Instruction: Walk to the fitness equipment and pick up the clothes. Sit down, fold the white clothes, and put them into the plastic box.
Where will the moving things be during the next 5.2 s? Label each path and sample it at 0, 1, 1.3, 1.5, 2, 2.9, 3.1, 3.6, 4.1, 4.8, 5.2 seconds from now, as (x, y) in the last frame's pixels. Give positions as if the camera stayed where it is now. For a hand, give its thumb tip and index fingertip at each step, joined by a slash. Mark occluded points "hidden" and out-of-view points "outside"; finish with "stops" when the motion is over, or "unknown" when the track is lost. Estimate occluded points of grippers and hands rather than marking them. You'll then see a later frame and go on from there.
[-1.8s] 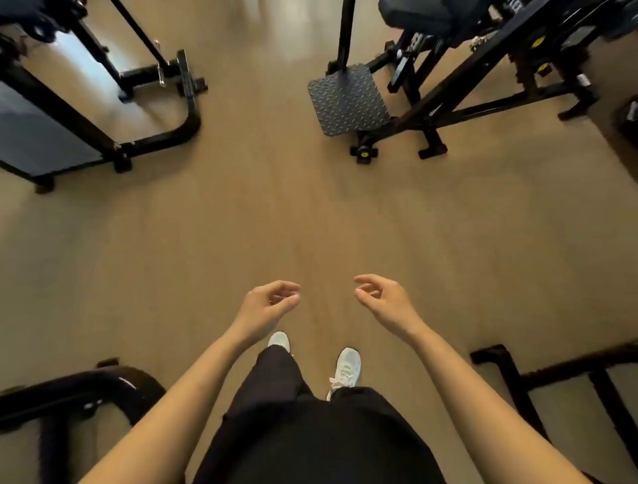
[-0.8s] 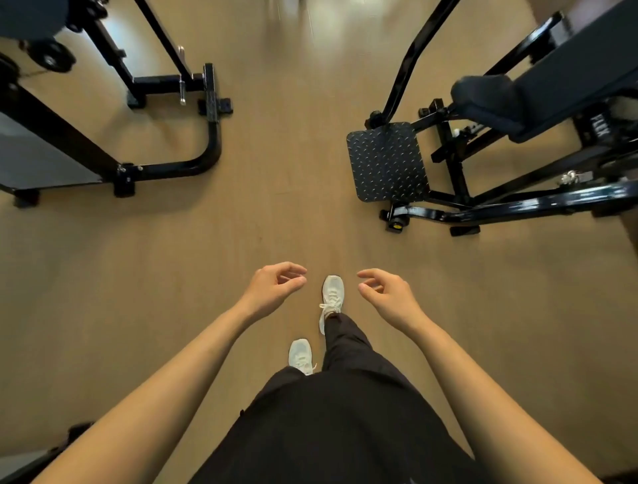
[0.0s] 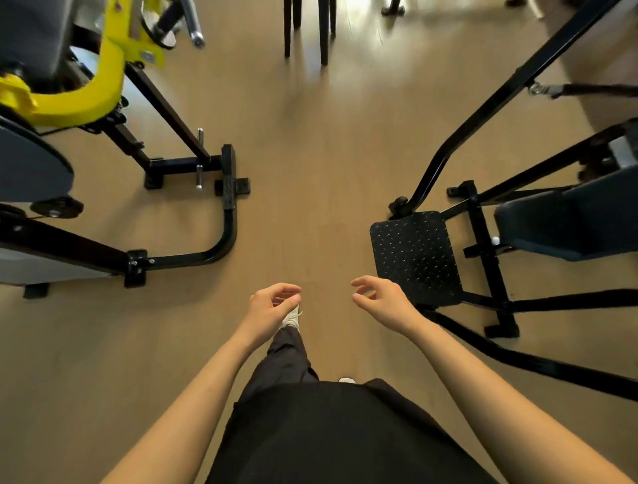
left hand: (298, 296)/(302, 293) (317, 48)/(318, 52) (323, 1)/(325, 6) outside outside outside outside outside outside outside outside
right hand: (354, 293)/(353, 282) (352, 58)/(351, 60) (363, 2)/(362, 6) outside outside outside outside outside outside outside outside

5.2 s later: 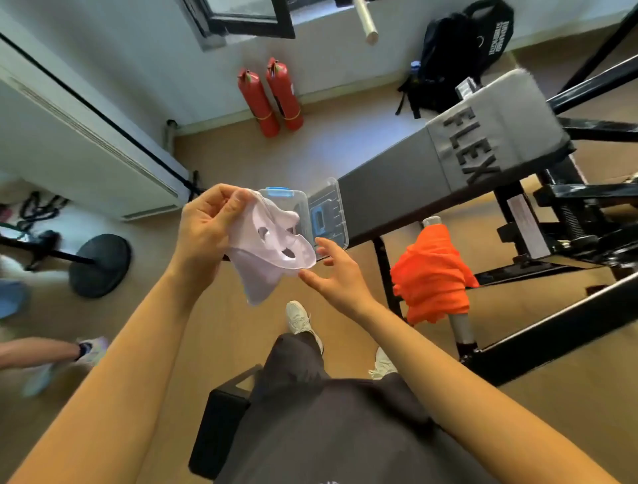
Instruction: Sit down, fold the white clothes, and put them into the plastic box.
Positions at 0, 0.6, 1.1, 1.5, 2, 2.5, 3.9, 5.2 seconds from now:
white sleeveless top: (267, 245) (250, 261) (253, 267) (296, 277) (313, 272) (300, 262) (259, 295) (271, 295)
left hand: (247, 191)/(255, 199) (166, 221)/(168, 228) (212, 232)/(219, 230) (286, 254)/(285, 258) (274, 231)/(277, 245) (239, 228)/(240, 233) (200, 278)/(200, 281) (239, 309)/(243, 281)
right hand: (297, 273)/(313, 241) (254, 217)/(255, 213) (216, 241)/(201, 237) (249, 247)/(234, 234) (328, 251)/(321, 248) (328, 264)/(322, 255) (282, 288)/(290, 287) (242, 289)/(245, 283)

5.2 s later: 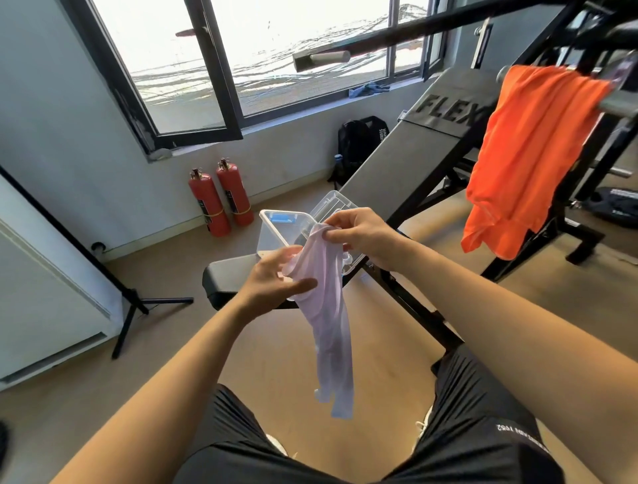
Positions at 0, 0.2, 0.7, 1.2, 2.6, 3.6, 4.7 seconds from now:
white sleeveless top: (327, 304) (329, 306) (324, 322) (320, 320) (358, 305) (315, 368) (330, 376)
left hand: (321, 277)/(306, 253) (307, 257)/(306, 268) (292, 237)/(295, 246) (302, 251)/(298, 257) (346, 362)/(345, 358) (317, 331)/(318, 318) (304, 340)/(301, 337)
right hand: (322, 235)/(320, 234) (334, 231)/(328, 231) (344, 255)/(326, 255) (335, 251)/(325, 231) (393, 235)/(374, 205) (347, 355)/(353, 335) (346, 329)/(346, 325)

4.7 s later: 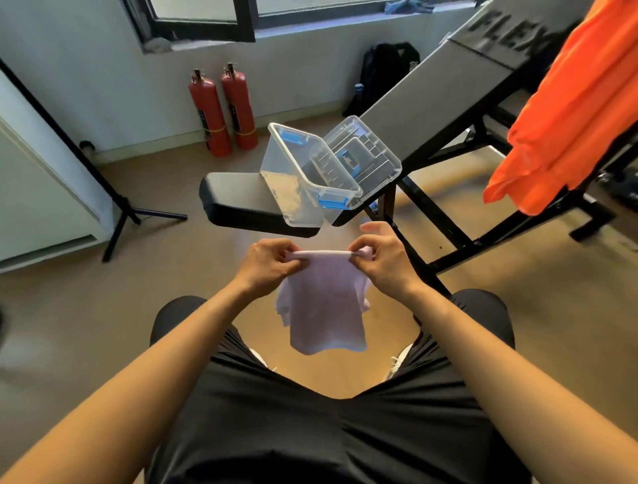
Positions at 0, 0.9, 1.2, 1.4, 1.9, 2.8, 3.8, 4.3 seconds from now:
white sleeveless top: (326, 299) (324, 288) (331, 298) (329, 302) (344, 289) (348, 279) (376, 275) (364, 310)
left hand: (305, 261)/(302, 258) (315, 249)/(311, 246) (330, 263)/(330, 262) (331, 266)/(339, 261) (339, 290)/(334, 258) (324, 290)/(321, 288) (370, 302)/(356, 256) (353, 309)/(362, 271)
right hand: (350, 256)/(350, 253) (348, 259)/(342, 240) (339, 248)/(334, 248) (336, 255)/(339, 235) (356, 247)/(341, 231) (414, 224)/(404, 216) (424, 199)/(414, 194) (379, 247)/(375, 243)

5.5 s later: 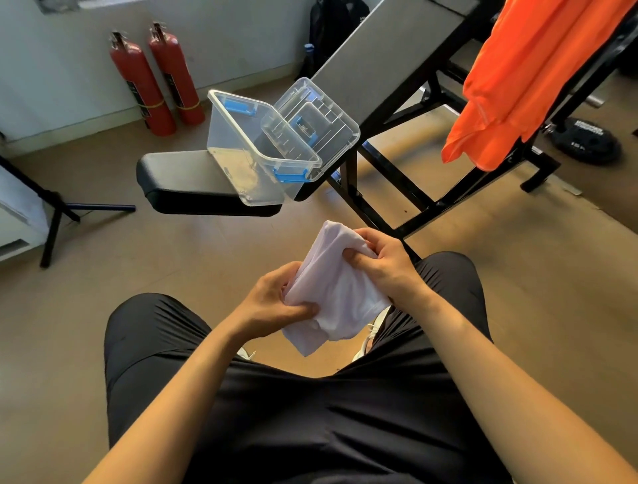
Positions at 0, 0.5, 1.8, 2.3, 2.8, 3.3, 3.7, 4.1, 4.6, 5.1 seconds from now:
white sleeveless top: (334, 287) (332, 294) (298, 292) (297, 297) (296, 281) (299, 187) (300, 119) (241, 115) (227, 133) (229, 138)
clear plastic box with blue latches: (261, 148) (261, 148) (261, 148) (261, 148) (261, 148) (261, 148) (261, 148) (261, 148) (247, 143) (243, 141)
left hand: (321, 306)/(321, 275) (314, 303)/(330, 271) (296, 286)/(293, 274) (285, 282)/(276, 237) (291, 278)/(286, 239) (294, 170)/(282, 154) (259, 132)/(247, 119) (237, 142)/(232, 127) (218, 152)/(213, 135) (215, 154)/(208, 138)
right hand: (342, 252)/(341, 243) (342, 259)/(348, 231) (311, 325)/(304, 302) (302, 326)/(298, 272) (304, 291)/(295, 250) (306, 197)/(295, 158) (302, 125)/(297, 91) (241, 120)/(234, 96) (219, 138)/(234, 111) (239, 153)/(219, 142)

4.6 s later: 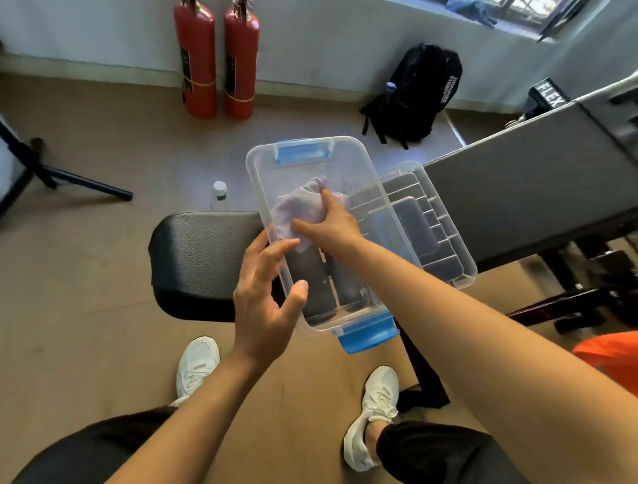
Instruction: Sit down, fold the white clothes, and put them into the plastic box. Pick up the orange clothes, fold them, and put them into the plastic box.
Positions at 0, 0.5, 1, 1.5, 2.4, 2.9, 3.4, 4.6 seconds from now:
white sleeveless top: (302, 210) (302, 217) (314, 213) (323, 227) stops
orange garment: (613, 356) (613, 356) (613, 356) (613, 356) (613, 356) outside (555, 391) (303, 429)
clear plastic box with blue latches: (327, 239) (324, 241) (337, 242) (349, 247) stops
left hand: (298, 279)/(296, 242) (291, 282)/(289, 246) (327, 275)/(323, 235) (343, 275)/(328, 231) outside outside (565, 429)/(570, 445) (222, 468)/outside
right hand: (292, 220)/(322, 184) (308, 247)/(287, 219) (312, 240)/(306, 196) (392, 262)/(391, 250) outside outside outside outside

